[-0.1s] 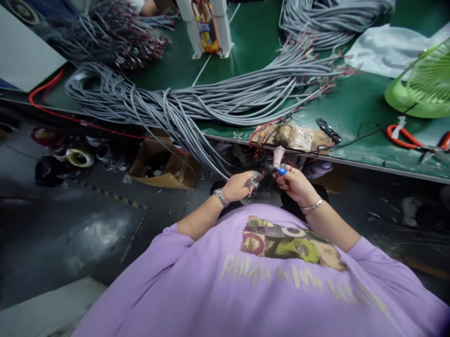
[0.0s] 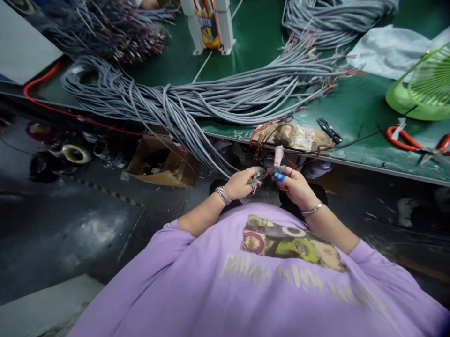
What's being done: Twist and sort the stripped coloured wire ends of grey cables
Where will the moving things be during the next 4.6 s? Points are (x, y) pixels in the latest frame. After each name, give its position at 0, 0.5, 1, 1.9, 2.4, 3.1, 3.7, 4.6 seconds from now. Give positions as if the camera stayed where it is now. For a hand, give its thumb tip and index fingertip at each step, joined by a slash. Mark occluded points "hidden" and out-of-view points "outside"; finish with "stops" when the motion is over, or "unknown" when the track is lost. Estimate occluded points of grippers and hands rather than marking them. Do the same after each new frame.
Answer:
bunch of grey cables with stripped coloured ends: (213, 161) (215, 159) (211, 157) (212, 158) (211, 158) (211, 159) (212, 159) (201, 153)
left hand: (256, 183)/(261, 174) (257, 185)/(260, 177) (249, 185)/(246, 191) (246, 183)/(245, 187) (248, 182)/(246, 187) (246, 179)/(242, 185) (248, 183)/(245, 186) (220, 174)/(224, 181)
right hand: (275, 175)/(275, 175) (267, 175)/(269, 176) (262, 181)/(269, 169) (259, 178)/(265, 171) (256, 180)/(264, 174) (254, 193)/(252, 192) (253, 189)/(257, 173) (238, 184)/(236, 167)

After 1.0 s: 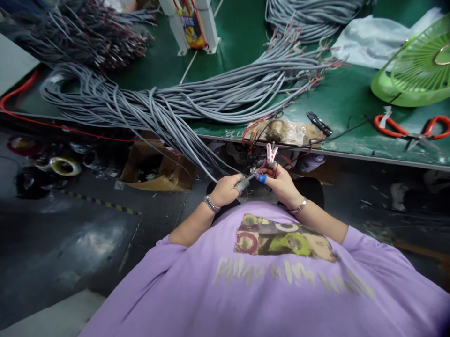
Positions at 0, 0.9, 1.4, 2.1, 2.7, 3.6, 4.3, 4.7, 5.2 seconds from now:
bunch of grey cables with stripped coloured ends: (205, 159) (205, 160) (204, 160) (204, 161) (205, 161) (193, 156) (205, 162) (209, 160) (211, 162)
left hand: (245, 184)/(242, 191) (242, 182)/(241, 186) (244, 181)/(242, 186) (241, 178)/(238, 185) (243, 182)/(241, 186) (214, 176)/(220, 183) (248, 206)/(247, 203) (254, 195)/(249, 195) (254, 200)/(246, 200)
right hand: (257, 179)/(264, 167) (254, 176)/(260, 168) (251, 179)/(259, 172) (251, 192)/(248, 191) (249, 188)/(252, 172) (233, 184)/(230, 167) (244, 169)/(254, 176) (265, 188)/(271, 188) (260, 200)/(271, 200)

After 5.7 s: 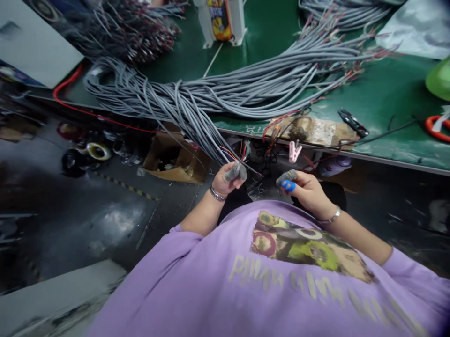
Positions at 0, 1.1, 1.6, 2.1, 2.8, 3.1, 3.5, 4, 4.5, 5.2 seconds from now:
bunch of grey cables with stripped coloured ends: (214, 147) (226, 151) (225, 152) (228, 151) (228, 151) (228, 151) (227, 153) (227, 153) (229, 152) (227, 156)
left hand: (236, 170)/(239, 178) (273, 186)/(272, 184) (273, 191)/(275, 187) (284, 165)/(282, 162) (286, 172)/(283, 169) (281, 181)/(278, 179) (271, 190)/(270, 187) (282, 178)/(281, 174) (281, 180)/(280, 177) (265, 181)/(264, 177)
right hand: (281, 182)/(280, 184) (280, 178)/(281, 183) (304, 150)/(305, 163) (308, 137)/(298, 155) (305, 130)/(290, 151) (310, 140)/(300, 162) (308, 141)/(298, 163) (304, 134)/(290, 154) (303, 131)/(291, 152) (289, 186)/(276, 169)

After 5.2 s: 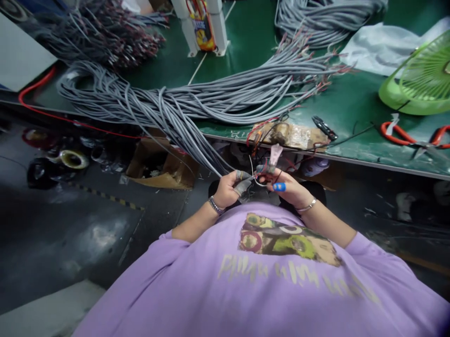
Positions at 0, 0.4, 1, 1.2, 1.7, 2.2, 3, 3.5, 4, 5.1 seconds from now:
left hand: (251, 183)/(250, 180) (255, 191)/(252, 187) (260, 195)/(254, 197) (261, 191)/(261, 189) (263, 173)/(261, 171) (267, 175)/(262, 175) (266, 175)/(263, 177) (261, 189)/(258, 190) (257, 192)/(259, 186) (264, 177)/(262, 175)
right hand: (272, 187)/(261, 171) (256, 186)/(256, 187) (278, 187)/(276, 188) (293, 165)/(296, 169) (279, 141)/(270, 158) (278, 140)/(274, 156) (277, 141)/(273, 156) (285, 146)/(280, 163) (277, 158)/(275, 170) (284, 135)/(274, 156)

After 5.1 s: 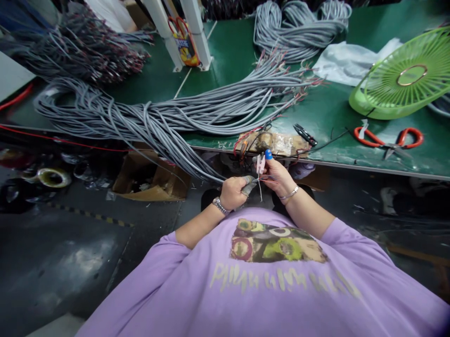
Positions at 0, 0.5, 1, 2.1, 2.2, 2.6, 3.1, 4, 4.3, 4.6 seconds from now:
bunch of grey cables with stripped coloured ends: (201, 169) (201, 170) (197, 172) (181, 158) (181, 155) (180, 151) (180, 151) (193, 169) stops
single grey cable with stripped coloured ends: hidden hidden hidden hidden hidden (242, 111) (239, 88) (252, 192) (251, 190) (249, 190)
left hand: (254, 185)/(252, 183) (252, 189)/(251, 186) (240, 208)/(241, 204) (218, 160)/(219, 151) (221, 153)/(226, 144) (234, 137)/(237, 127) (225, 106)/(224, 102) (240, 196)/(237, 198) (240, 194)/(240, 193) (236, 196)/(237, 194)
right hand: (268, 144)/(261, 164) (273, 147)/(265, 165) (275, 153)/(269, 172) (316, 136)/(303, 146) (337, 118)/(322, 129) (334, 118)/(324, 125) (332, 122)/(324, 125) (328, 123)/(326, 123) (315, 157)/(306, 158) (276, 184)/(277, 176)

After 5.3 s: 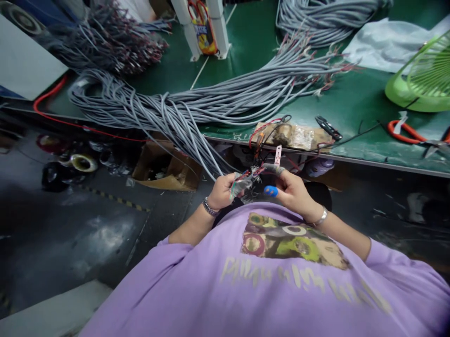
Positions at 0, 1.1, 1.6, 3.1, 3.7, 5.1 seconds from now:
bunch of grey cables with stripped coloured ends: (208, 159) (206, 158) (198, 151) (207, 160) (213, 158) (214, 164)
single grey cable with stripped coloured ends: (243, 179) (239, 179) (220, 169) (241, 186) (260, 178) (255, 189)
left hand: (247, 184)/(242, 193) (236, 176)/(235, 189) (216, 166)/(222, 169) (243, 192)/(244, 198) (263, 187)/(261, 183) (258, 195)/(259, 185)
right hand: (264, 191)/(263, 171) (249, 181)/(247, 180) (242, 187)/(249, 191) (251, 187)/(252, 190) (287, 152)/(282, 168) (290, 146)/(279, 165)

